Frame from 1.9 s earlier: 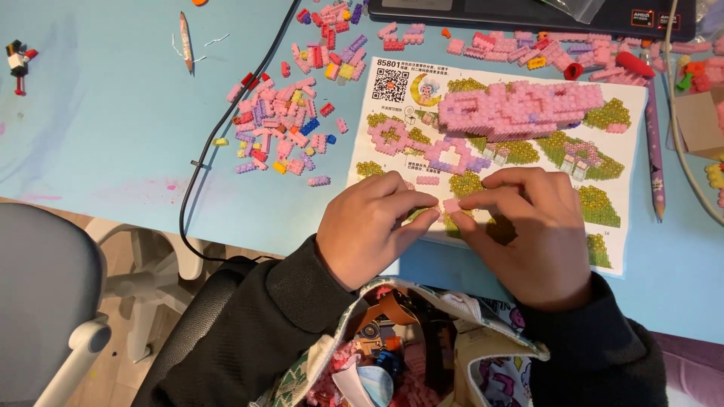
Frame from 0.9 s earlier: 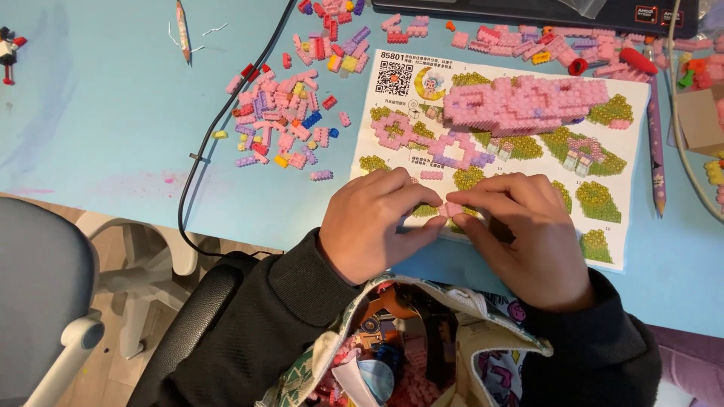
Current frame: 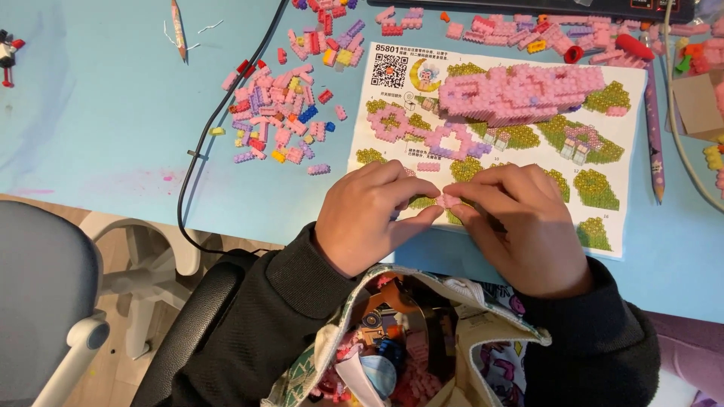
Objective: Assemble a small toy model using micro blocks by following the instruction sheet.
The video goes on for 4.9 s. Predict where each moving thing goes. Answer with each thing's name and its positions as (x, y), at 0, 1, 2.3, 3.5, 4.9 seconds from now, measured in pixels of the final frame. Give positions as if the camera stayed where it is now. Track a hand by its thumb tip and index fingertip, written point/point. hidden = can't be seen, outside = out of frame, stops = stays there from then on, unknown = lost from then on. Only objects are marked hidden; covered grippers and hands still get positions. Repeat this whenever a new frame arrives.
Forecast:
small pink block assembly: (449, 201) hidden (446, 195) (479, 192) (473, 195)
left hand: (441, 206)/(434, 194) (440, 206)/(435, 205) (429, 214)/(426, 209) (382, 193)/(386, 184) (304, 176)/(303, 170)
right hand: (461, 209)/(449, 188) (452, 219)/(446, 196) (448, 216)/(456, 169) (474, 199)/(490, 182) (467, 201)/(478, 170)

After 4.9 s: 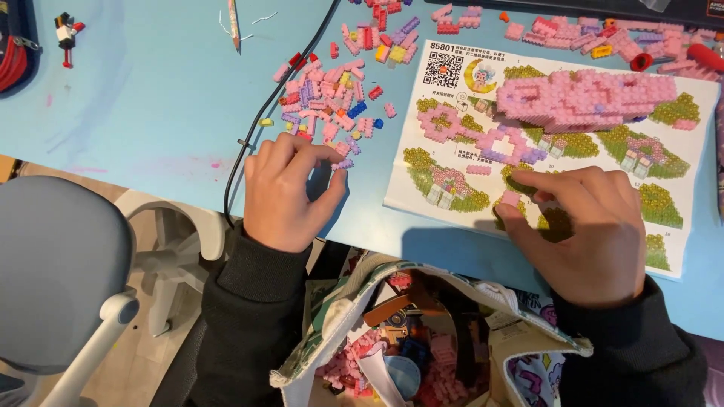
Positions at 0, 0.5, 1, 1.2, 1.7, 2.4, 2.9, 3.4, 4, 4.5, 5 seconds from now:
long purple brick: (342, 165) (474, 225) (482, 225) (486, 227) (480, 214) (468, 193) (394, 189) (389, 190) (381, 195) (402, 190) (406, 164)
short pink brick: (390, 110) (390, 110) (390, 110) (390, 110) (390, 110) (390, 110) (390, 110) (390, 110) (390, 110) (390, 110) (397, 129)
tiny pink brick: hidden hidden hidden hidden hidden hidden hidden hidden (384, 194) (371, 180) (375, 195)
left hand: (337, 168)/(337, 162) (460, 228)/(470, 212) (462, 224)/(476, 212) (466, 227)/(481, 212) (459, 216)/(471, 202) (451, 205)/(457, 185) (387, 193)/(391, 182) (386, 192)/(387, 182) (382, 202)/(387, 191) (369, 189)/(373, 180) (375, 200)/(373, 197)
right hand: (502, 204)/(517, 173) (478, 234)/(480, 213) (492, 235)/(486, 224) (493, 235)/(478, 228) (482, 227)/(472, 214) (486, 216)/(480, 194) (420, 168)/(421, 146) (400, 194)/(408, 185) (400, 201)/(402, 187) (417, 195)/(422, 184) (409, 132)/(422, 122)

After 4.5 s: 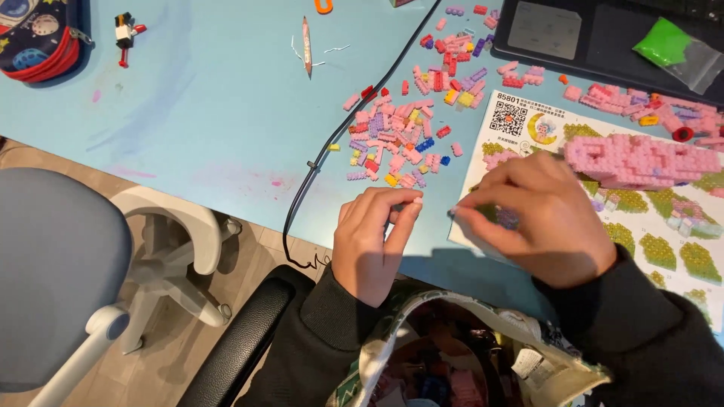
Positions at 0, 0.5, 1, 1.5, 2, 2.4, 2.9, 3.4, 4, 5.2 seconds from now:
long purple brick: (452, 213) (462, 187) stops
short pink brick: (457, 149) (446, 155) (477, 202) (497, 211) (507, 219) (502, 219) (499, 212) (528, 199) (514, 206) (505, 209)
tiny pink brick: (417, 200) (422, 215) (456, 206) (467, 213) (471, 219) (468, 221) (467, 219) hidden hidden hidden
left hand: (416, 209)/(419, 201) (423, 220)/(419, 217) (457, 214)/(459, 202) (474, 217)/(473, 208) (478, 226)/(476, 214) (470, 231)/(465, 218) (468, 232)/(463, 215) (472, 227)/(483, 216) (482, 214)/(483, 212) (481, 211)/(470, 213)
right hand: (459, 218)/(463, 209) (449, 159)/(459, 151) (471, 220)/(468, 204) (476, 226)/(475, 214) (481, 237)/(482, 228) (479, 244)/(481, 229) (477, 237)/(478, 226) (506, 213)/(510, 211) (489, 222)/(494, 208) (485, 217)/(489, 219)

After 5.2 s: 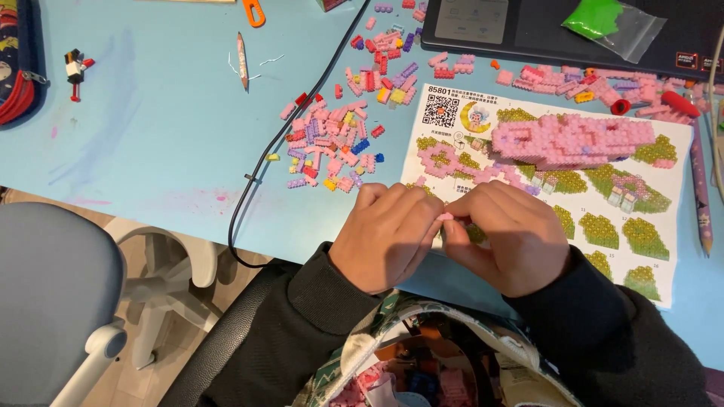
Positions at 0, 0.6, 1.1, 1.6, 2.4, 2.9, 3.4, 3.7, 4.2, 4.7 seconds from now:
patterned canvas tote bag: (436, 357) (436, 357) (436, 357) (436, 357) (436, 357) (436, 357) (355, 368) (379, 342) (401, 327) (414, 322)
left hand: (441, 214)/(432, 218) (425, 219)/(431, 219) (431, 216)/(426, 215) (431, 211)/(425, 213) (448, 233)/(454, 245) (375, 216)/(396, 219) (318, 280)/(323, 281) (307, 296)/(322, 273) (279, 287)/(313, 268) (288, 291)/(317, 270)
right hand: (447, 220)/(452, 221) (446, 226)/(448, 231) (447, 220)/(443, 203) (441, 219)/(446, 224) (447, 171)/(458, 182) (384, 149)/(398, 145) (415, 157)/(425, 159) (402, 276)/(406, 279) (359, 310)/(368, 306) (357, 313)/(369, 311)

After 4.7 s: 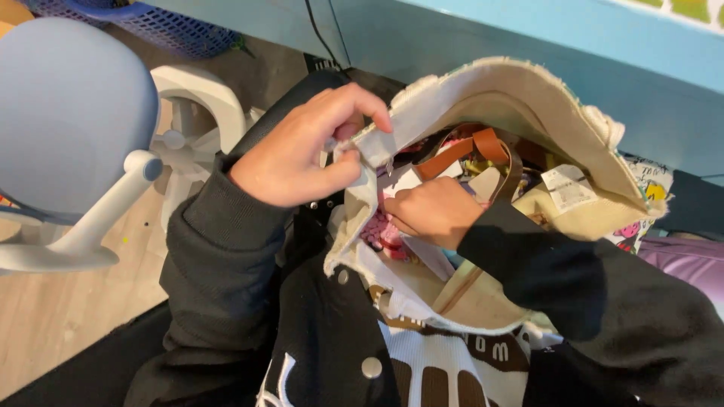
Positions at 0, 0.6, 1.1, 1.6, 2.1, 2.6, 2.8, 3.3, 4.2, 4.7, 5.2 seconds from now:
short pink brick: hidden (527, 156) (483, 75) (429, 81) (439, 74) (450, 67) stops
tiny pink brick: hidden hidden (594, 153) (618, 124) (623, 124) (605, 118) (592, 121) (613, 124) (597, 123) (593, 122) (595, 118)
patterned canvas tote bag: (486, 203) (508, 238) stops
left hand: (345, 157)/(383, 134) (529, 160)/(545, 125) (472, 94)/(482, 75) (418, 86)/(433, 70) (466, 74)/(471, 53) (580, 117)/(591, 87) (575, 120)/(586, 94) (571, 120)/(584, 98) (573, 122)/(587, 99) (581, 118)/(587, 100) (579, 119)/(585, 98)
right hand: (395, 216)/(408, 216) (541, 162)/(500, 148) (606, 171)/(597, 149) (625, 139)/(631, 94) (625, 133)/(633, 110) (608, 126)/(612, 112) (599, 130)/(602, 115) (619, 126)/(618, 120) (603, 132)/(605, 118) (600, 131)/(602, 114) (600, 122)/(604, 112)

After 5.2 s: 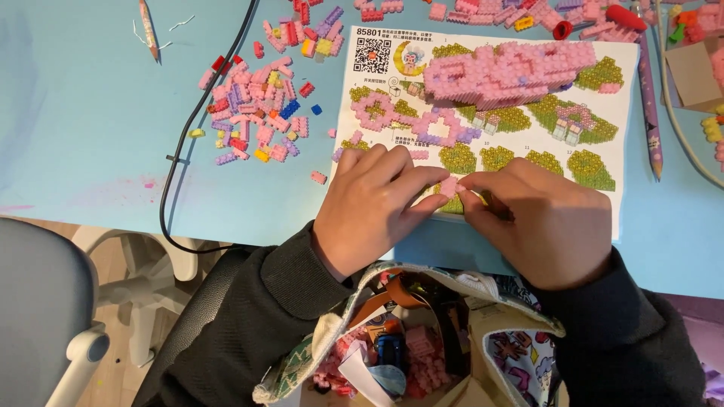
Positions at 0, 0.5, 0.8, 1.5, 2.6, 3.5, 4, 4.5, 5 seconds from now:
small pink block assembly: (449, 187) (451, 189) (453, 189) (447, 185) (435, 193) (431, 193) (436, 197) (432, 190) (431, 191)
left hand: (445, 194)/(443, 176) (448, 194)/(444, 179) (447, 202)/(445, 172) (366, 195)/(369, 175) (417, 194)/(417, 174) (416, 194)/(417, 177) (413, 198)/(418, 179) (414, 197)/(416, 180) (415, 195)/(412, 180)
right hand: (465, 192)/(466, 181) (474, 189)/(490, 219) (472, 198)/(465, 187) (443, 202)/(449, 170) (439, 198)/(439, 172) (438, 199)/(440, 185) (436, 207)/(433, 183) (434, 211)/(427, 197) (433, 213)/(422, 193)

